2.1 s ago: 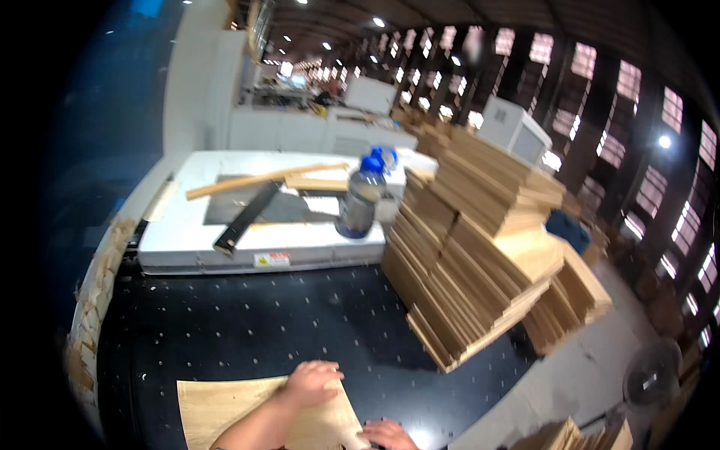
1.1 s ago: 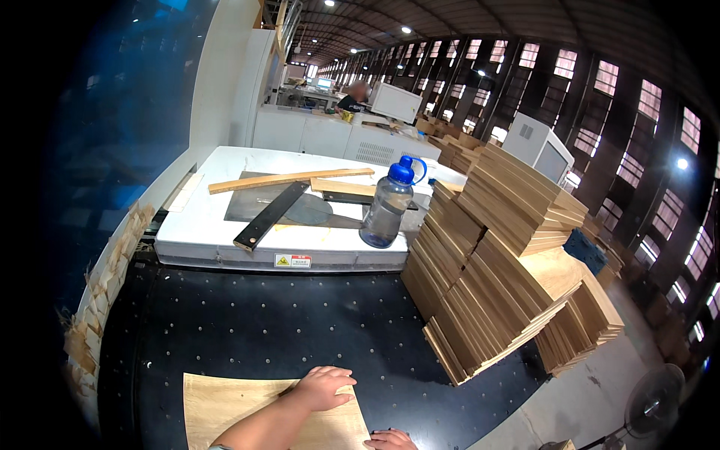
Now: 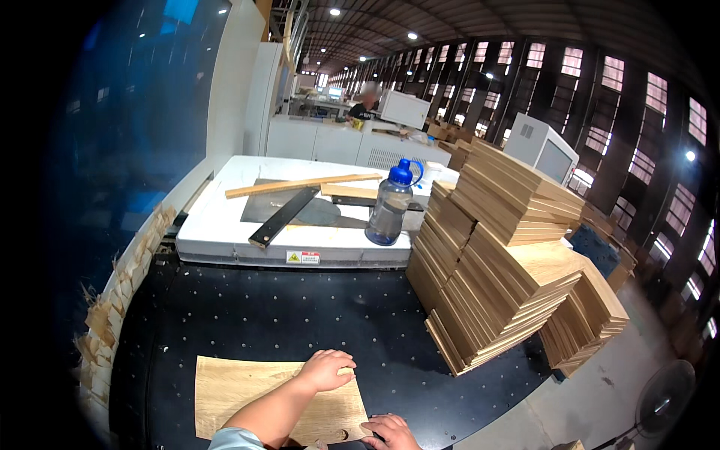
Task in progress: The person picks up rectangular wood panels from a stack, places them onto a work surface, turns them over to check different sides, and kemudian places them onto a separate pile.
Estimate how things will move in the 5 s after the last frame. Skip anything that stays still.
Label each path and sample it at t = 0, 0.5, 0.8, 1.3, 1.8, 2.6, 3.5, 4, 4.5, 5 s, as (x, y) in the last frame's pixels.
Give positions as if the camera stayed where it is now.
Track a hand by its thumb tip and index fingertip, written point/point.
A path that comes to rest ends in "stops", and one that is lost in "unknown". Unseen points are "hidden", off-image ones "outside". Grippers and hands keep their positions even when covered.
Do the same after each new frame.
light wood panel with drilled holes: (279, 403) (281, 395) (275, 402) (279, 403) (279, 403) (279, 403) (279, 403) (279, 403) (285, 441) hidden
light wood panel with drilled holes: hidden hidden hidden hidden (151, 280) (151, 280) (287, 299) (279, 394) (282, 396) (277, 401)
left hand: (352, 377)/(354, 366) (311, 371)/(304, 351) (306, 375)/(299, 359) (303, 376)/(299, 363) (304, 378)/(300, 363) (264, 339)/(251, 318) (234, 322)/(228, 313) (205, 421)/(191, 404) (219, 442)/(201, 409) (203, 446)/(190, 419)
right hand: (366, 440)/(368, 427) (373, 427)/(372, 419) (372, 429)/(372, 422) (372, 430)/(371, 423) (371, 433)/(369, 424) (388, 390)/(394, 371) (360, 326)/(372, 316) (377, 426)/(385, 402) (364, 440)/(367, 415) (393, 421)/(384, 399)

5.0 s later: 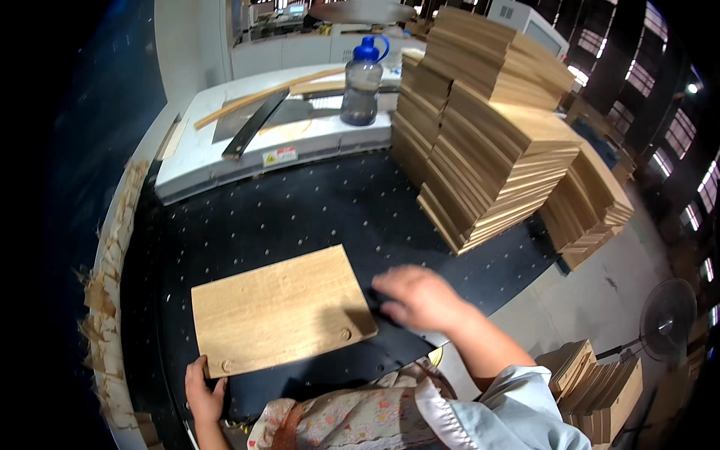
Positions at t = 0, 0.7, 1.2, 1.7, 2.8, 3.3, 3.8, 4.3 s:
light wood panel with drilled holes: (281, 310) (298, 331) stops
plain light wood panel: (509, 34) (503, 40) (503, 39) (504, 38) (322, 195) (251, 256) (278, 272) (273, 258)
left hand: (223, 384)/(204, 359) (234, 366)/(211, 339) (253, 352)/(233, 323) (255, 350)/(235, 325) (183, 223)/(232, 194) (166, 326)/(186, 303) (182, 305)/(192, 290) (168, 288)/(178, 282)
right hand: (395, 308)/(382, 283) (497, 46)/(519, 48) (505, 41)/(514, 40) (508, 44)/(505, 36) (258, 354)/(235, 336) (358, 233)/(364, 214) (383, 274)/(361, 252) (380, 230)/(352, 235)

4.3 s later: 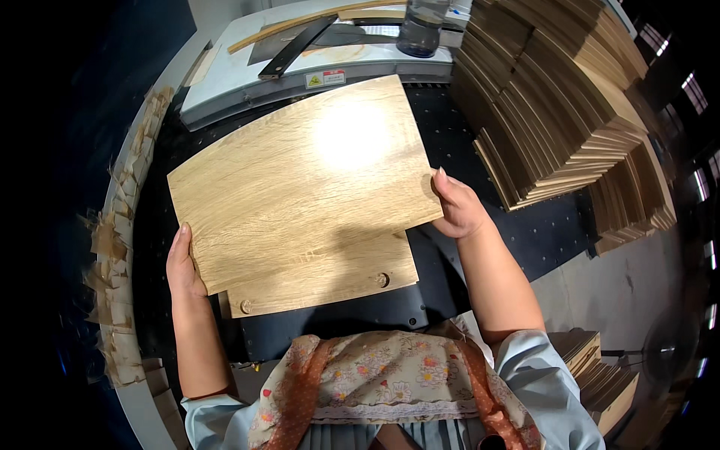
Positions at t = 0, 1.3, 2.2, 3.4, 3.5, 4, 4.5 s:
plain light wood panel: (308, 189) (273, 184) (226, 234) (244, 184) (232, 162) (220, 143) (207, 146)
left hand: (185, 224)/(197, 216) (211, 214)/(224, 188) (186, 223)/(182, 196) (236, 212)/(241, 199) (227, 182)/(233, 175) (251, 154)/(251, 155) (230, 150)/(229, 151)
right hand: (438, 170)/(403, 171) (457, 187)/(439, 170) (442, 179)/(447, 146) (408, 197)/(420, 157) (447, 214)/(461, 182) (473, 256)/(478, 237) (472, 253)/(473, 238)

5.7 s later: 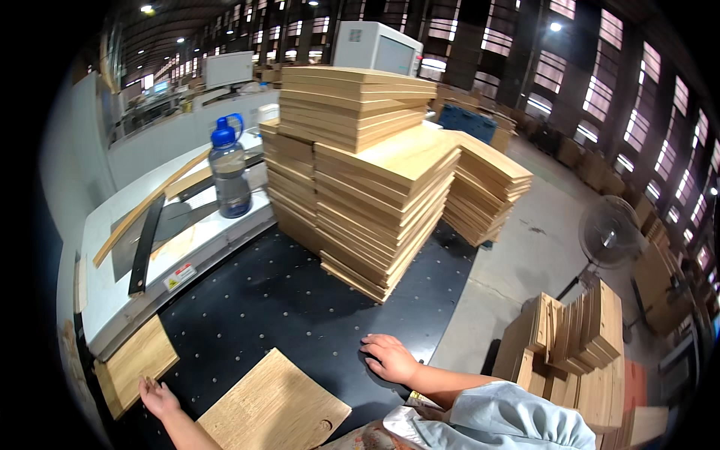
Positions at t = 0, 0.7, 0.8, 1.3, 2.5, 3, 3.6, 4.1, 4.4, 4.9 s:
plain light wood panel: (135, 365) (134, 363) (129, 370) (114, 391) hidden hidden hidden hidden hidden hidden
left hand: (136, 381)/(139, 373) (130, 382)/(129, 373) (131, 386)/(132, 377) (247, 381)/(229, 365) (272, 376)/(256, 367) (271, 379)/(256, 368) (272, 378)/(256, 364) (270, 380)/(256, 365) (269, 379)/(255, 364) (263, 378)/(248, 364)
right hand: (369, 360)/(364, 350) (360, 361)/(355, 349) (357, 362)/(351, 350) (363, 361)/(358, 349) (524, 248)/(514, 238) (314, 373)/(304, 359) (345, 410)/(319, 378) (353, 404)/(330, 384) (350, 407)/(328, 384) (342, 414)/(320, 388)

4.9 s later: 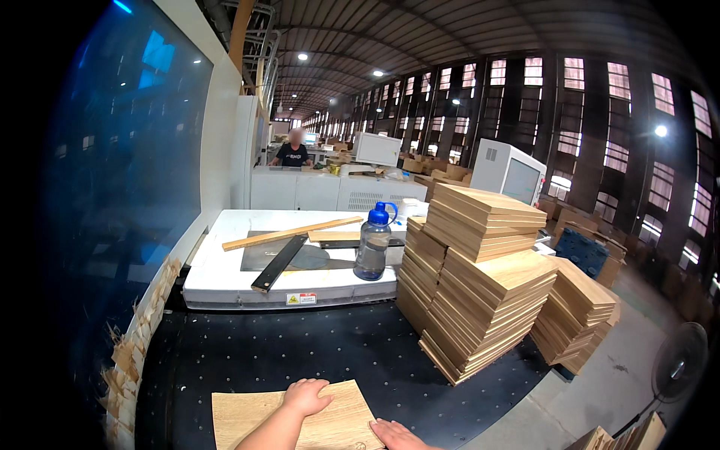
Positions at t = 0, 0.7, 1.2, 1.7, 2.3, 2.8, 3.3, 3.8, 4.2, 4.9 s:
light wood panel with drilled holes: (295, 425) (295, 425) (299, 425) (298, 429) (322, 429) stops
left hand: (333, 397)/(326, 383) (321, 398)/(315, 383) (232, 410)/(215, 391) (242, 444)/(220, 431) outside/(246, 441) outside outside/(249, 449) (238, 447)/(224, 423) (249, 446)/(235, 423) (249, 442)/(236, 421)
right hand: outside/(374, 426) outside/(364, 427) outside/(378, 425) outside/(380, 425) outside/(417, 440) outside/(421, 446) outside/(420, 447) outside/(407, 435) (397, 444)/(403, 435) (397, 441)/(406, 438)

